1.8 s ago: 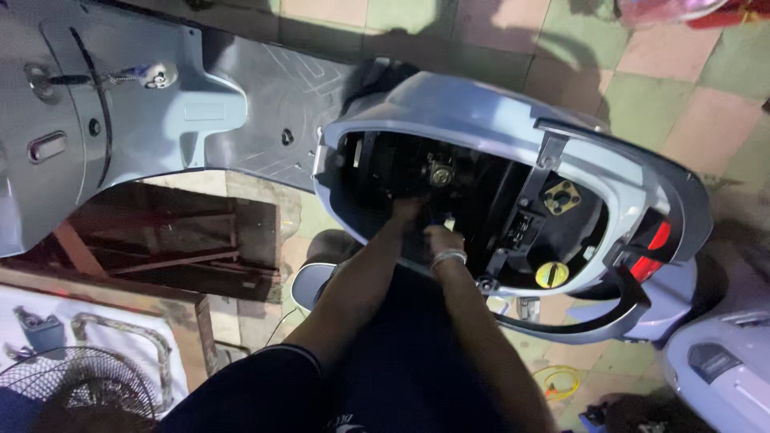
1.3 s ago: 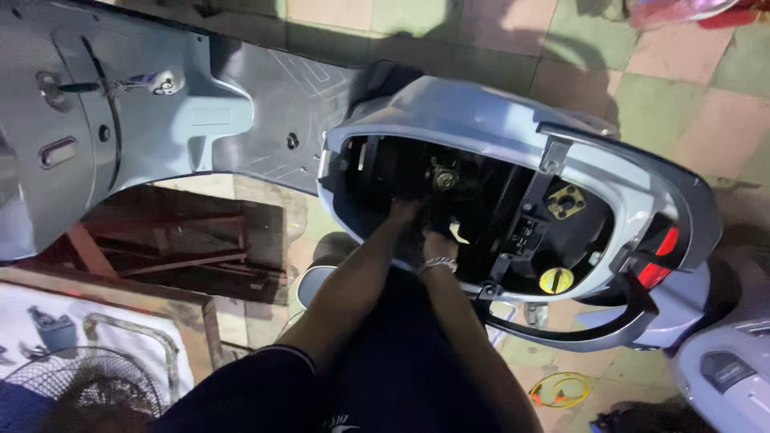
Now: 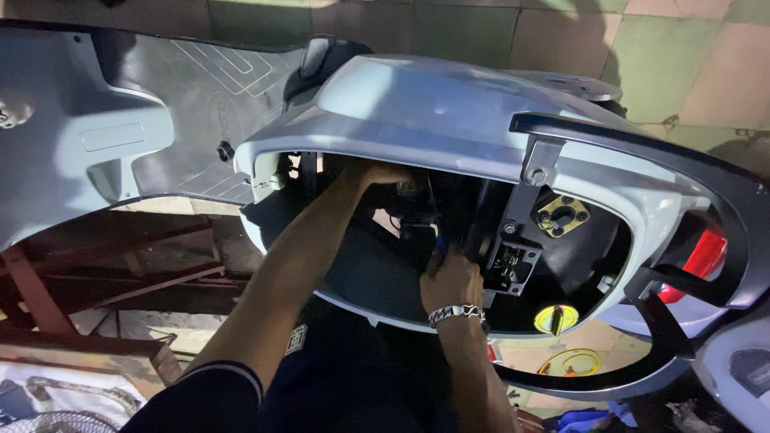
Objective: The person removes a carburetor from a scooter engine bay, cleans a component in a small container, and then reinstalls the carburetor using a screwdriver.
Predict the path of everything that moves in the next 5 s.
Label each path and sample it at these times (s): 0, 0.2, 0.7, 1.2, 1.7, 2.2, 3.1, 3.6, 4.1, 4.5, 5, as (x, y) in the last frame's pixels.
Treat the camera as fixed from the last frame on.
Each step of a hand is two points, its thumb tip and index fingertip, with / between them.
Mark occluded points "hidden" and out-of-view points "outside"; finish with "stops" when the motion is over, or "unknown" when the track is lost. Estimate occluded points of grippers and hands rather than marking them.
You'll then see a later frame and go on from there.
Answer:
left hand: (412, 181)/(411, 148) (417, 179)/(416, 146) (426, 187)/(419, 148) (435, 188)/(423, 143) (430, 192)/(427, 159) (433, 194)/(427, 151) (438, 196)/(433, 148) (441, 198)/(428, 146) (440, 195)/(433, 145) (438, 196)/(433, 148) (437, 195)/(430, 154)
right hand: (438, 253)/(443, 256) (435, 253)/(444, 257) (432, 258)/(439, 263) (432, 269)/(453, 235) (448, 239)/(469, 250) (446, 240)/(456, 243) (439, 248)/(468, 245) (445, 267)/(467, 233) (449, 264)/(465, 250) (454, 256)/(474, 248) (470, 245)/(463, 263)

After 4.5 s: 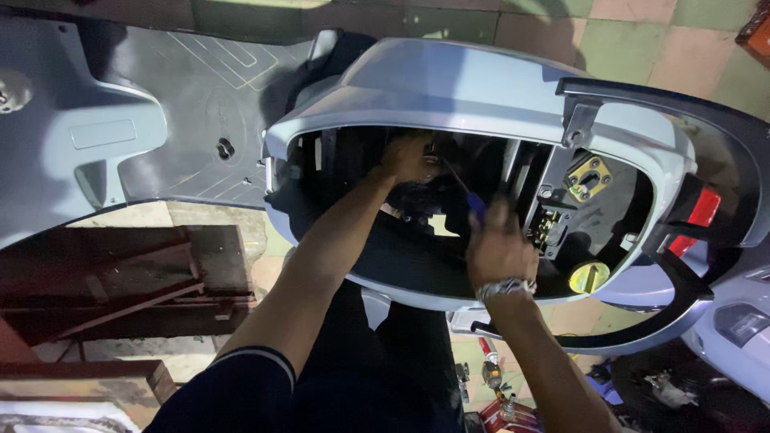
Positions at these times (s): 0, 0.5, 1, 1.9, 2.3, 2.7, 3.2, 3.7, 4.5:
right hand: (481, 217)/(495, 211) (495, 206)/(484, 227) (477, 207)/(498, 202) (468, 212)/(492, 200) (479, 201)/(504, 196) (494, 202)/(493, 210) (485, 199)/(494, 217) (481, 192)/(484, 217) (463, 219)/(472, 221)

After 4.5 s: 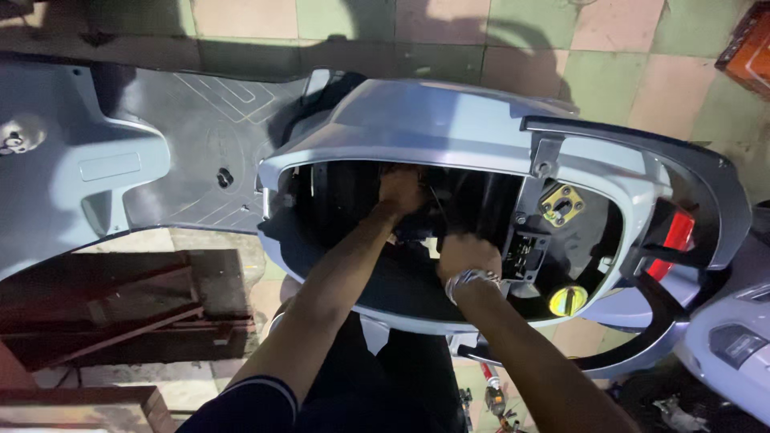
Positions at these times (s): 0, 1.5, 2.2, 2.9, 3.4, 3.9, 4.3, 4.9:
blue-handled screwdriver: (444, 218) (448, 231) (446, 230) (450, 220) (365, 358) (200, 282) (195, 191) (173, 209)
left hand: (432, 192)/(426, 163) (425, 201)/(418, 179) (421, 189)/(418, 171) (426, 188)/(419, 172) (366, 351)/(361, 349) (229, 291)/(222, 286) (206, 203)/(195, 196) (319, 254)/(316, 242)
right hand: (451, 248)/(460, 250) (447, 238)/(460, 233) (453, 255)/(456, 249) (457, 219)/(452, 230) (373, 375)/(384, 341) (278, 334)/(284, 312) (277, 274)/(279, 264) (387, 293)/(398, 277)

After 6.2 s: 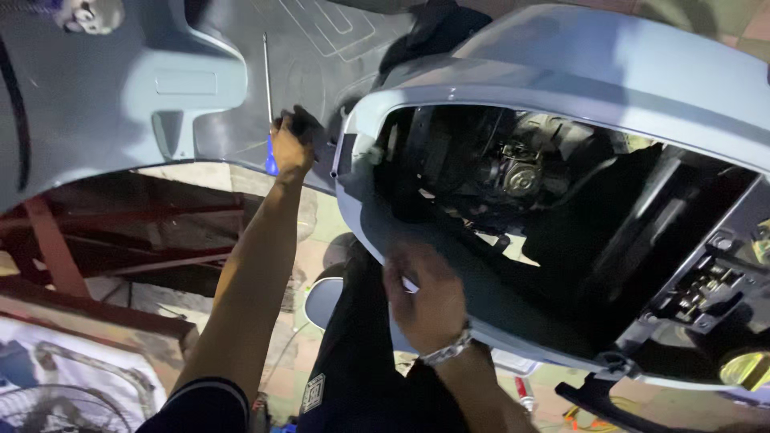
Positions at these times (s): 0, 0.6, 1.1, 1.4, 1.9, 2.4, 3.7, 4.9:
metal carburetor: (520, 176) (520, 176) (520, 176) (520, 176) (520, 176) (520, 176) (489, 187) (521, 170)
left hand: (308, 133)/(290, 115) (403, 231)/(403, 209) (436, 186)/(429, 177) (448, 186)/(436, 177) (439, 203)/(428, 188) (414, 200)/(402, 185) (460, 172)/(456, 168) (498, 131)/(508, 115)
right hand: (389, 259)/(390, 247) (431, 242)/(419, 238) (516, 206)/(524, 212) (512, 193)/(511, 195) (515, 203)/(495, 207) (538, 228)/(525, 209) (502, 175)/(506, 172) (518, 182)/(529, 162)

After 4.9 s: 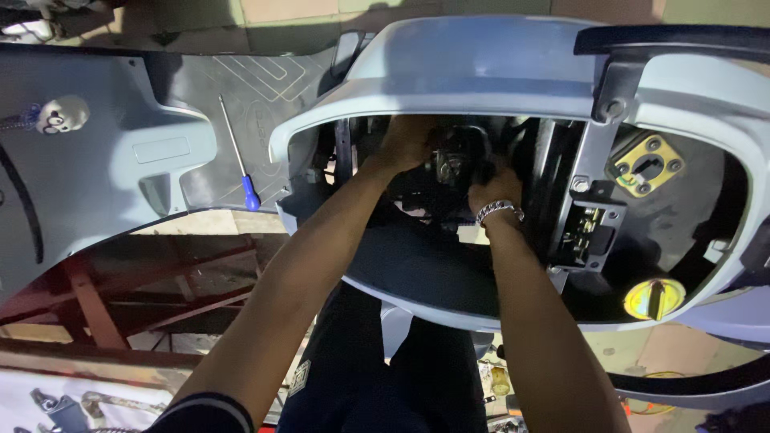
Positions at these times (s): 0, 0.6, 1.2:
left hand: (447, 131)/(454, 115) (433, 128)/(425, 116) (413, 128)/(416, 124)
right hand: (480, 173)/(489, 152) (469, 128)/(494, 118) (439, 118)/(454, 97)

